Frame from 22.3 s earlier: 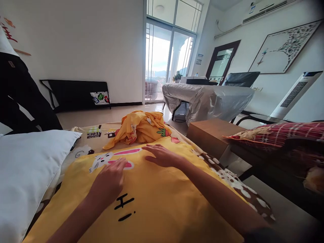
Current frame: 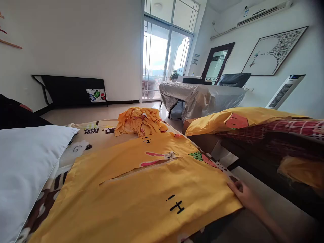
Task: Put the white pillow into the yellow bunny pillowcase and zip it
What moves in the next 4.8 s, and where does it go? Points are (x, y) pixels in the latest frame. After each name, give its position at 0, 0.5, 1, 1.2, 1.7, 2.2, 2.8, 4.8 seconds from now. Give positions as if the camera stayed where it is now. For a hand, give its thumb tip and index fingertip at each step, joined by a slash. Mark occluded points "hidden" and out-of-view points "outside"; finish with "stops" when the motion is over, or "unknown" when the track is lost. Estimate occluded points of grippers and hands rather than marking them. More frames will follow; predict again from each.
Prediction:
empty yellow bunny pillowcase: (142, 186) (144, 186) (145, 178) (145, 178) (141, 177) (138, 173) (137, 184) (137, 184)
right hand: (228, 181)/(233, 187) (233, 181)/(245, 188) (151, 142)/(149, 138) (151, 141)/(151, 140) (156, 135)/(156, 132) (177, 135)/(178, 134) (152, 145)/(151, 141) (199, 185)/(195, 173)

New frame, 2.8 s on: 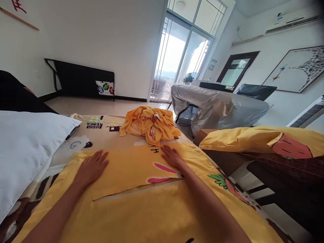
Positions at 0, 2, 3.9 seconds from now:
right hand: (161, 154)/(160, 148) (230, 233)/(221, 209) (153, 185)/(149, 172)

